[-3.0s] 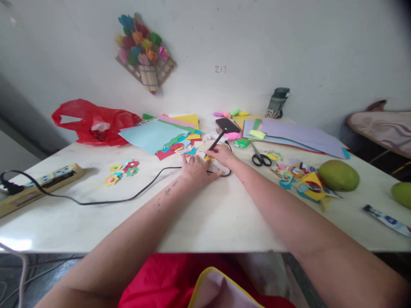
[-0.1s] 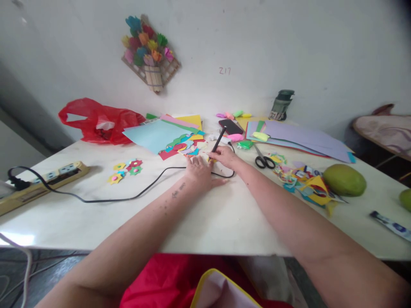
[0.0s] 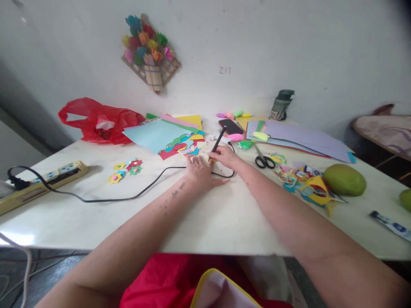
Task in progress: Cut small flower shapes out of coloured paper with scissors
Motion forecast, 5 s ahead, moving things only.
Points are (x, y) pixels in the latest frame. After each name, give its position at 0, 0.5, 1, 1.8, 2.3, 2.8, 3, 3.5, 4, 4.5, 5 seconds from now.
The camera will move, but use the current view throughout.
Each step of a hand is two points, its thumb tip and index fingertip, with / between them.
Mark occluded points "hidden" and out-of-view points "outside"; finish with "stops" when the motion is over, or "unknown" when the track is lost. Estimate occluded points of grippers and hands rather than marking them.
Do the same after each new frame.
left hand: (227, 179)/(211, 159) (226, 179)/(211, 159) (227, 179)/(211, 159) (227, 180)/(211, 160) (227, 181)/(211, 161) (228, 174)/(214, 158) (227, 172)/(216, 159) (213, 168)/(211, 159) (212, 170)/(207, 155) stops

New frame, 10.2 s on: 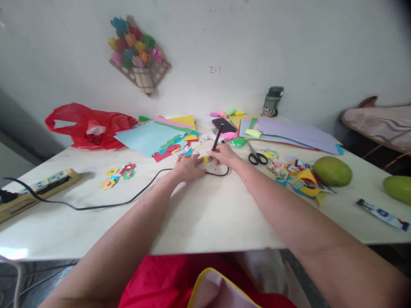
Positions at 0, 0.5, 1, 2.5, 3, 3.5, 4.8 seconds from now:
black pen: (216, 140) (223, 137) (226, 136) (218, 151) (218, 153) (216, 156) (231, 148)
small yellow paper cutout: (206, 159) (206, 159) (206, 159) (205, 153) (204, 154) (198, 150) hidden
left hand: (205, 171)/(202, 155) (205, 170)/(201, 155) (209, 168)/(207, 161) (204, 157)/(198, 158) (204, 152)/(197, 160) (198, 148)/(193, 154) unknown
right hand: (207, 153)/(209, 155) (212, 148)/(213, 150) (214, 145)/(215, 149) (209, 152)/(212, 145) (207, 152)/(211, 147) (209, 152)/(210, 150) (215, 146)/(216, 147)

